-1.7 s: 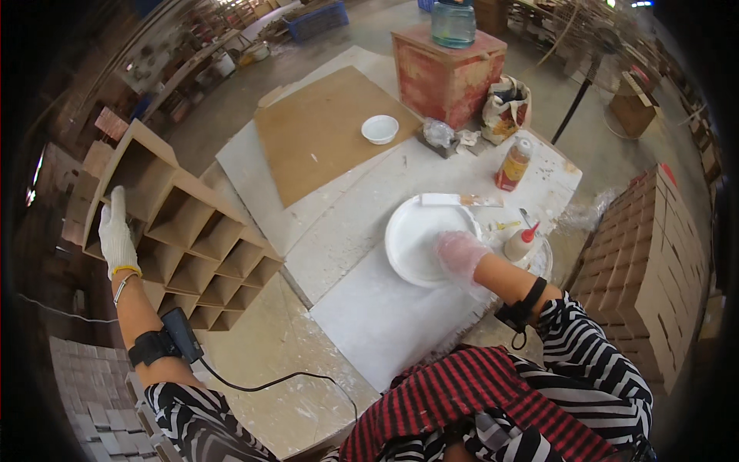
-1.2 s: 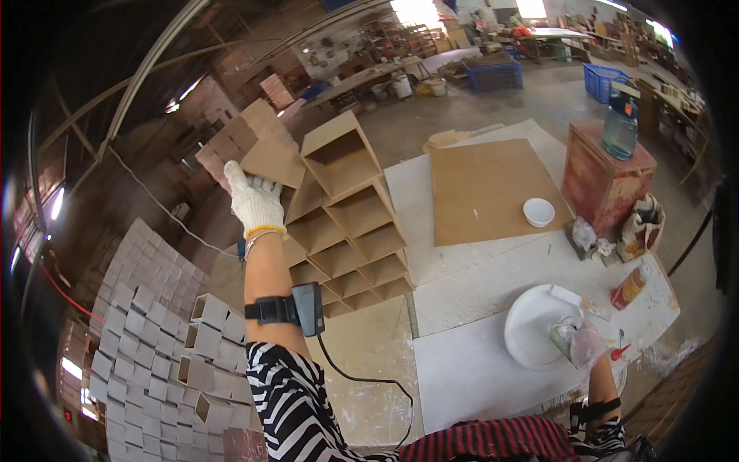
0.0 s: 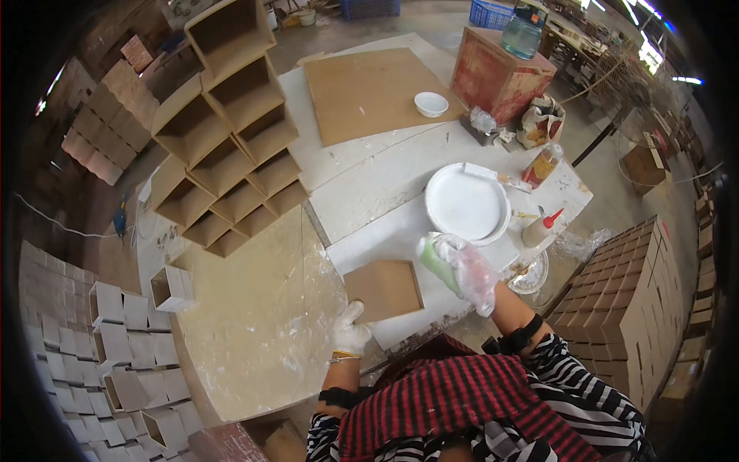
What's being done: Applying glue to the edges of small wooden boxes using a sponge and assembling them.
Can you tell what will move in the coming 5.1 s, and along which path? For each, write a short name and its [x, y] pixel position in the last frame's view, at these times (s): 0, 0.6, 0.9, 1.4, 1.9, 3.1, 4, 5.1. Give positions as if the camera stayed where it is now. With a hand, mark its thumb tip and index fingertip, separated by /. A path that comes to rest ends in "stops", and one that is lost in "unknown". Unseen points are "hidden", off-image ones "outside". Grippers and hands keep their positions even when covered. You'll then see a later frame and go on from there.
green sponge: [438, 261] [373, 289] [386, 283] [393, 271] [390, 292] [387, 285] [360, 278] [407, 290]
right hand: [435, 258]/[431, 252] [370, 279]/[370, 278] [381, 286]/[385, 283] [387, 272]/[393, 272] [389, 298]/[390, 290] [381, 290]/[396, 284] [368, 291]/[370, 285] [423, 303]/[427, 294]

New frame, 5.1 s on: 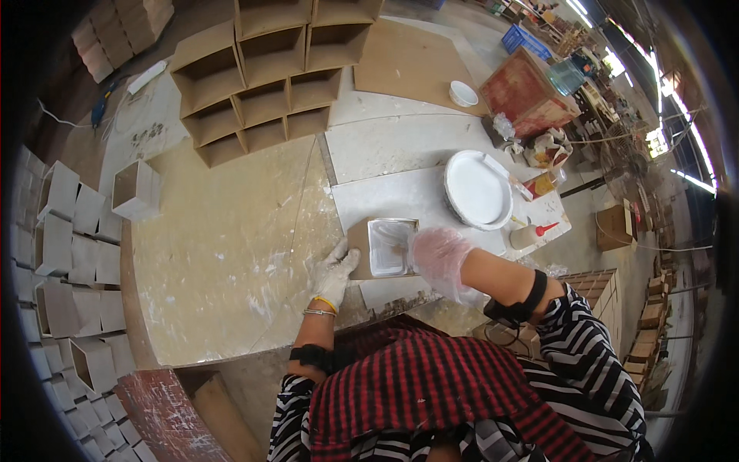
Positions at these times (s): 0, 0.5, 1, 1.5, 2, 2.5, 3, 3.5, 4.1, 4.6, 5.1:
small open wooden box: [382, 248] [376, 249] [377, 247] [384, 250] [382, 250] [382, 251] [379, 249] [382, 248] [390, 232] [383, 238] [375, 229]
green sponge: [412, 249] [396, 231] [384, 264] [413, 230] [421, 236] [424, 214] [402, 265] [435, 272] [441, 231] [402, 220] [395, 191]
left hand: [355, 250]/[347, 240] [353, 250]/[346, 240] [355, 250]/[349, 241] [354, 250]/[347, 241] [353, 250]/[349, 245] [350, 251]/[347, 246] [350, 253]/[346, 246] [351, 246]/[349, 238] [377, 232]/[372, 217] [388, 270]/[388, 255] [384, 261]/[378, 240]
right hand: [426, 266]/[430, 259] [403, 242]/[399, 236] [400, 271]/[396, 269] [431, 236]/[419, 226] [439, 240]/[427, 233] [427, 224]/[418, 215] [396, 272]/[387, 263] [432, 273]/[424, 264] [445, 222]/[440, 203] [399, 223]/[392, 216] [393, 200]/[387, 195]

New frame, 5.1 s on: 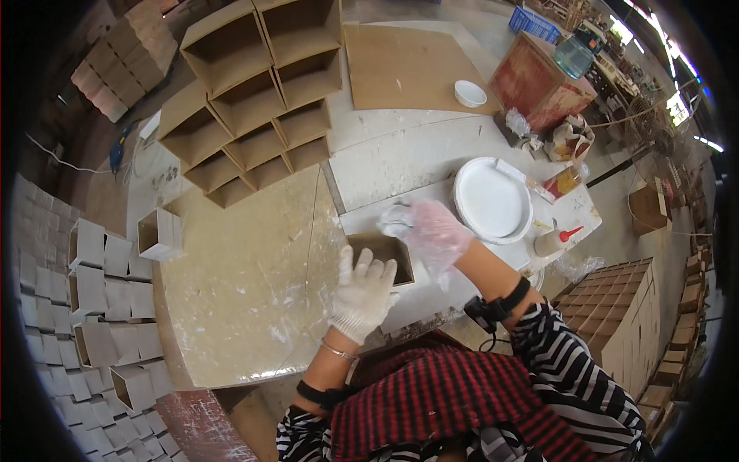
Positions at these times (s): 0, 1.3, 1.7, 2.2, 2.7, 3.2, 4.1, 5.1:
small open wooden box: [383, 256] [379, 256] [378, 254] [373, 260] [371, 267] [375, 257] [375, 259] [362, 250]
green sponge: [395, 221] [424, 286] [396, 280] [365, 220] [361, 249] [392, 270] [381, 248] [500, 215]
left hand: [394, 289]/[387, 267] [389, 290]/[384, 276] [378, 294]/[362, 256] [382, 291]/[341, 255] [381, 286]/[346, 252] [380, 285]/[346, 250] [382, 287]/[359, 246] [382, 262]/[374, 264]
right hand: [393, 231]/[387, 226] [419, 295]/[415, 287] [396, 287]/[397, 278] [364, 241]/[359, 226] [365, 267]/[365, 264] [393, 285]/[388, 276] [383, 261]/[386, 254] [497, 223]/[497, 217]

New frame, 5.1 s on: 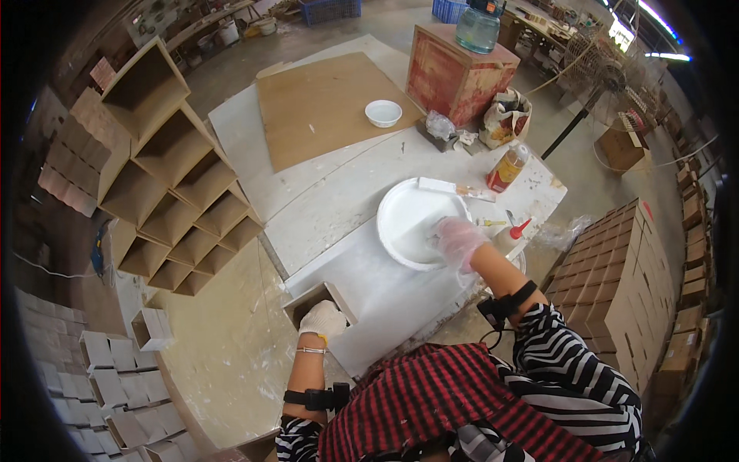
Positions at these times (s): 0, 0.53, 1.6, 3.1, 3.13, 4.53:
small open wooden box: [316, 306] [298, 332] [251, 313] [234, 313] [232, 316] [251, 335]
green sponge: [438, 234] [454, 230] [235, 286] [239, 307] [240, 308] [255, 329]
left hand: [336, 312]/[332, 314] [295, 330]/[294, 317] [251, 303]/[251, 286] [209, 321]/[217, 295] [209, 323]/[215, 296] [219, 320]/[242, 297]
right hand: [435, 244]/[436, 236] [443, 240]/[435, 220] [262, 313]/[222, 301] [253, 329]/[234, 323] [251, 320]/[228, 311] [307, 369]/[251, 336]

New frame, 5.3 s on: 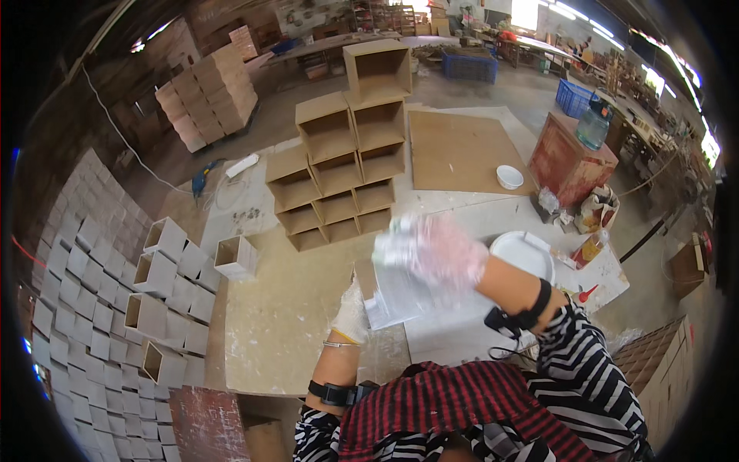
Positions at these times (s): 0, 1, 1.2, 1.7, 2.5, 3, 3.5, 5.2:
small open wooden box: [390, 291] [369, 274] [373, 271] [383, 272] [396, 290] [381, 279] [385, 288] [360, 275]
green sponge: [395, 248] [395, 300] [388, 306] [381, 309] [419, 201] [390, 291] [388, 307] [401, 267]
left hand: [356, 263]/[383, 266] [331, 254]/[359, 249] [335, 252]/[359, 245] [342, 261]/[377, 257] [352, 263]/[378, 257] [362, 268]/[378, 261] [361, 280]/[375, 273] [345, 266]/[361, 253]
right hand: [413, 272]/[381, 255] [409, 332]/[383, 330] [410, 324]/[387, 318] [407, 313]/[377, 308] [421, 228]/[400, 212] [405, 309]/[379, 306] [410, 324]/[380, 317] [407, 289]/[391, 276]

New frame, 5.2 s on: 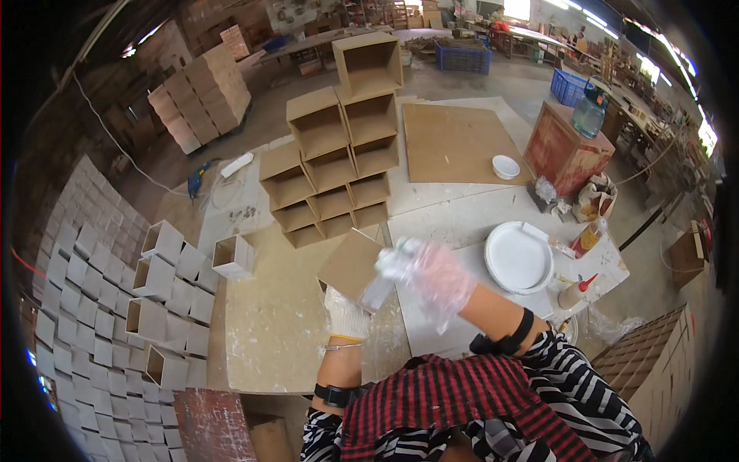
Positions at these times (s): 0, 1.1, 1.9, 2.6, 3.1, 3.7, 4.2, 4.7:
small open wooden box: [356, 271] [376, 289] [391, 301] [390, 300] [382, 300] [383, 292] [367, 276] [352, 275]
green sponge: [395, 262] [389, 231] [365, 236] [368, 236] [381, 265] [375, 284] [444, 259] [440, 272]
left hand: [340, 263]/[356, 249] [356, 270]/[374, 266] [373, 279]/[381, 269] [372, 285]/[384, 272] [361, 272]/[376, 265] [361, 262]/[375, 259] [333, 271]/[353, 258] [351, 270]/[358, 254]
right hand: [402, 284]/[386, 271] [406, 268]/[375, 241] [381, 255]/[357, 241] [385, 253]/[358, 244] [419, 298]/[375, 277] [395, 298]/[367, 293] [450, 251]/[435, 234] [452, 243]/[432, 254]

